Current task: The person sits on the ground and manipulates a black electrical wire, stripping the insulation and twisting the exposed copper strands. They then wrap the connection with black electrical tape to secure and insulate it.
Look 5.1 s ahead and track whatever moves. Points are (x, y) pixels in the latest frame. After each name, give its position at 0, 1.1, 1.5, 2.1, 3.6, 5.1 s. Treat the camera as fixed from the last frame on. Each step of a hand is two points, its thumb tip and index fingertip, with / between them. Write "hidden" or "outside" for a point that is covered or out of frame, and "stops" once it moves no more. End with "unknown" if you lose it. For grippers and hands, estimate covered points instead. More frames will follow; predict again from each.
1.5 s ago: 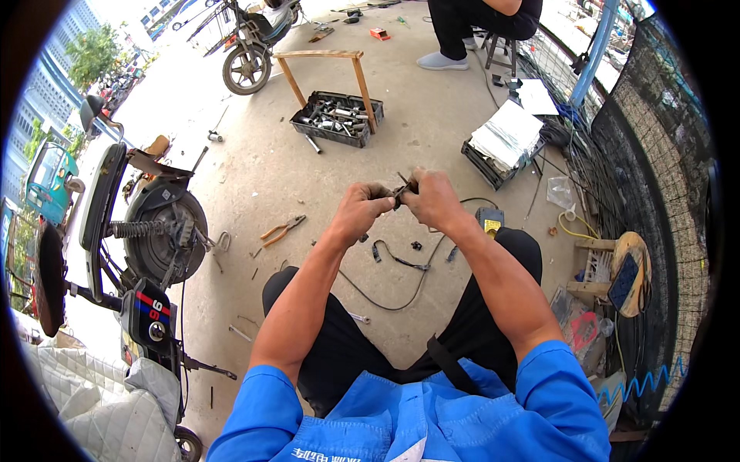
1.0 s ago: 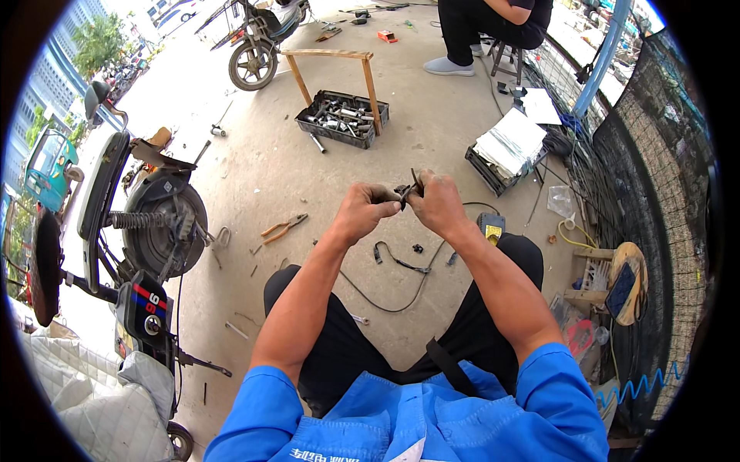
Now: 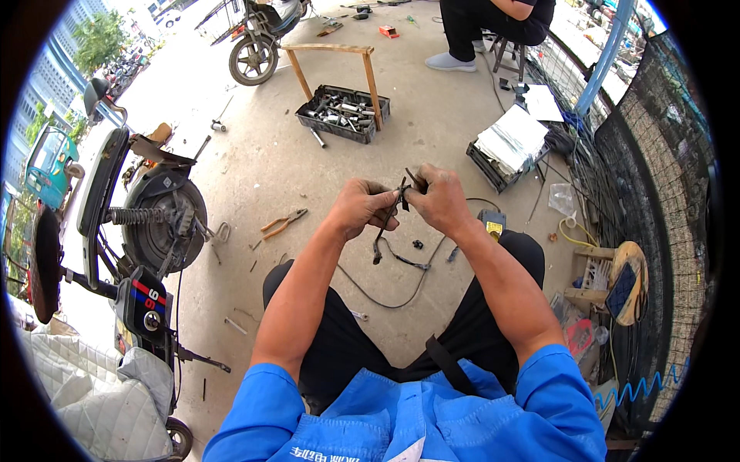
left hand: (396, 193)/(397, 201) (391, 201)/(394, 202) (384, 197)/(388, 200) (382, 179)/(388, 195) (388, 174)/(390, 179) (393, 176)/(394, 184)
right hand: (411, 190)/(422, 188) (406, 197)/(421, 194) (401, 202)/(411, 200) (407, 195)/(412, 192) (401, 172)/(396, 186) (402, 176)/(398, 183)

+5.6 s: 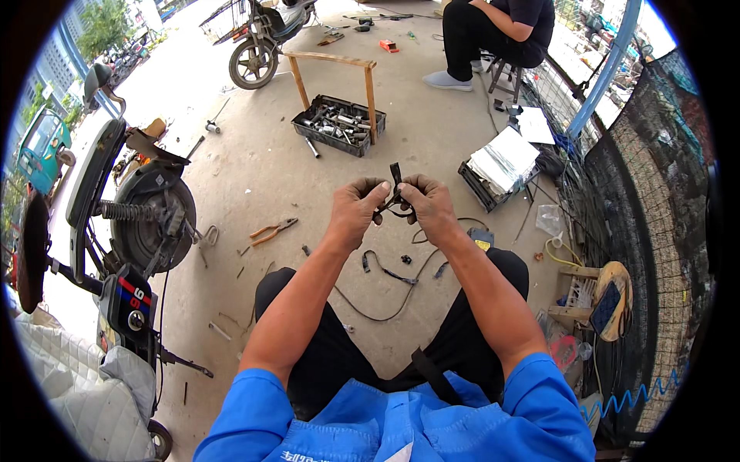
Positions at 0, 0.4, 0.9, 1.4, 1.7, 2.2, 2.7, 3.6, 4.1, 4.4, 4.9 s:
left hand: (385, 184)/(387, 187) (387, 186)/(391, 195) (383, 185)/(384, 185) (381, 182)/(392, 194) (387, 188)/(390, 198) (390, 188)/(392, 197) (399, 201)/(393, 199) (384, 188)/(387, 196) (380, 189)/(383, 193) (383, 188)/(386, 189) (393, 202)/(397, 200)
right hand: (402, 185)/(398, 191) (396, 191)/(394, 197) (396, 189)/(393, 195) (396, 189)/(394, 195) (396, 191)/(393, 197) (396, 189)/(394, 197) (397, 189)/(395, 197) (398, 186)/(401, 195) (393, 201)/(402, 200) (397, 198)/(405, 197) (403, 195)/(408, 198)

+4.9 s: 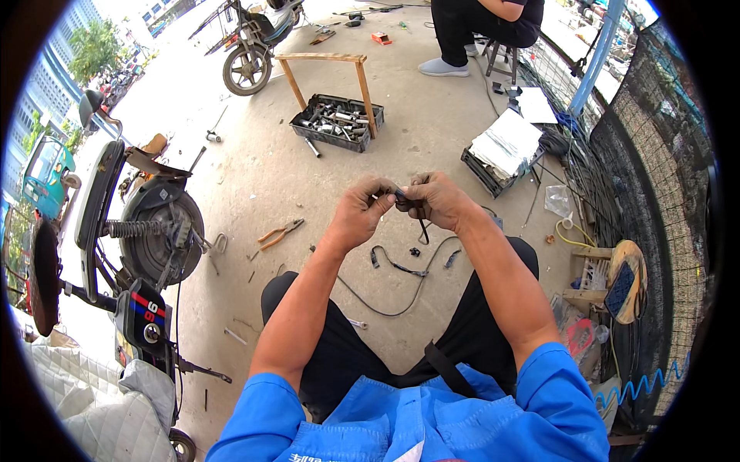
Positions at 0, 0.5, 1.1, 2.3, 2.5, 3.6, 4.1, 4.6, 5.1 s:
black wire with connector and tape: (402, 201) (409, 204) (405, 209) (394, 208) (391, 208) (391, 215) (395, 208) (394, 209) (393, 203)
left hand: (393, 197)/(397, 195) (395, 209)/(404, 206) (393, 218)/(402, 214) (385, 208)/(385, 198) (385, 211)/(384, 200) (386, 221)/(384, 204) (389, 219)/(383, 200) (386, 220)/(379, 199) (386, 214)/(377, 193)
right hand: (403, 188)/(409, 191) (402, 187)/(412, 190) (401, 196)/(415, 190) (395, 198)/(409, 196) (395, 207)/(404, 203) (395, 213)/(397, 215) (398, 204)/(405, 198) (391, 212)/(401, 213) (395, 201)/(406, 199)

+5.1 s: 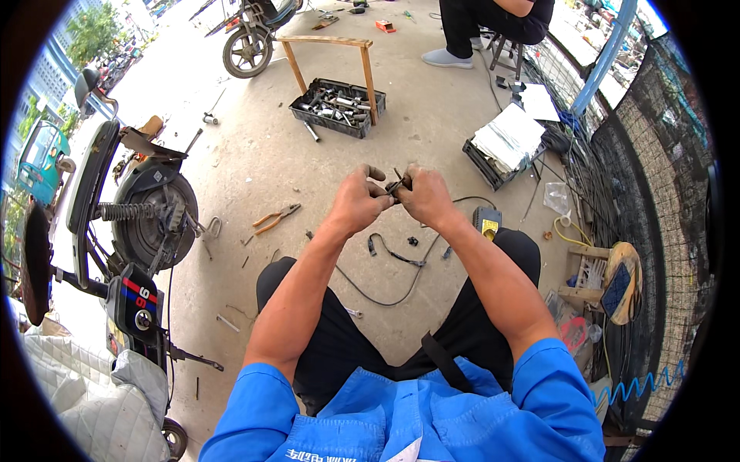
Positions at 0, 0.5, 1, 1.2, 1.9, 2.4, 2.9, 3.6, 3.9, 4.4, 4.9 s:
left hand: (388, 201)/(379, 179) (386, 181)/(388, 186) (382, 187)/(381, 177) (378, 183)/(379, 173) (382, 179)/(378, 161) (372, 163)/(380, 186) (377, 170)/(392, 184) (374, 167)/(377, 169) (373, 165)/(375, 168) (374, 163)/(379, 173) (397, 173)/(393, 182)
right hand: (397, 187)/(409, 186) (402, 184)/(412, 182) (400, 194)/(409, 187) (398, 194)/(404, 188) (397, 189)/(400, 189) (401, 181)/(400, 184) (399, 183)/(394, 183) (400, 182)/(395, 185) (399, 181)/(396, 187) stops

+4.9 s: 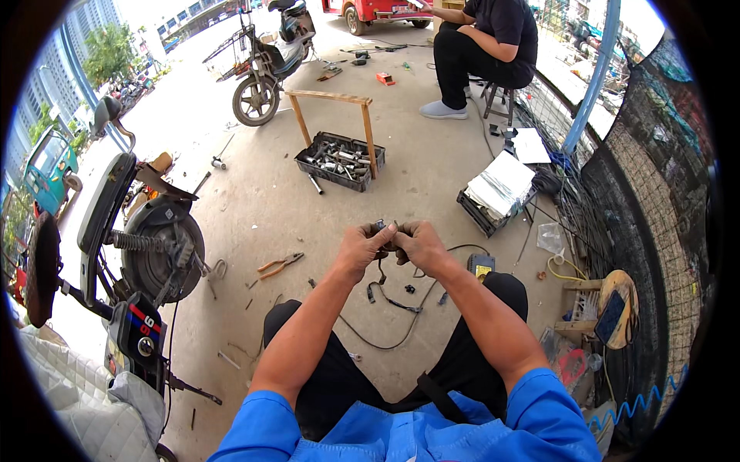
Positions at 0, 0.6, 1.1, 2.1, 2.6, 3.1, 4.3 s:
left hand: (392, 226)/(389, 234) (376, 222)/(384, 233) (383, 227)/(385, 232) (388, 228)/(391, 227) (388, 236)/(389, 234) (384, 245)/(392, 234) (386, 246)/(394, 235)
right hand: (391, 234)/(390, 243) (391, 231)/(390, 242) (389, 232)/(390, 242) (397, 226)/(393, 233) (401, 222)/(396, 230) (397, 221)/(398, 238) (397, 221)/(399, 229)

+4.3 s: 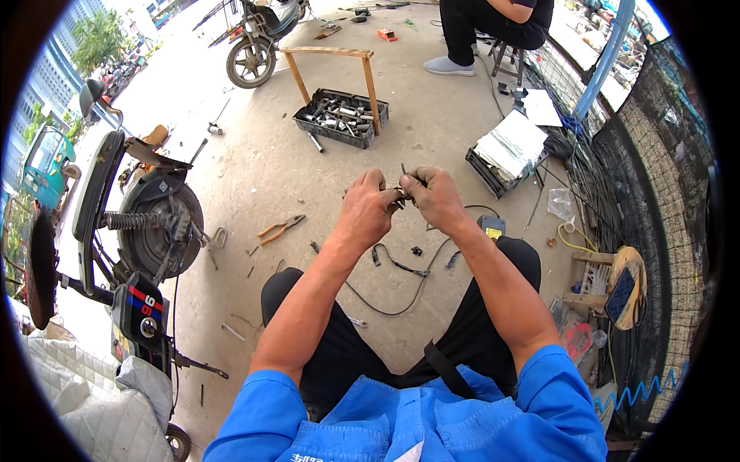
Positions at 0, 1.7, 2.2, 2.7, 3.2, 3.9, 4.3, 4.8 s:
left hand: (393, 206)/(400, 194) (395, 192)/(395, 189) (389, 184)/(388, 192) (390, 186)/(394, 191) (386, 184)/(388, 193) (387, 182)/(387, 192) (391, 183)/(391, 195) (394, 186)/(394, 193)
right hand: (403, 179)/(406, 188) (409, 178)/(402, 171) (400, 184)/(394, 176) (400, 186)/(391, 178) (401, 180)/(399, 178) (395, 191)/(399, 192) (397, 192)/(402, 193) (398, 190)/(406, 192)

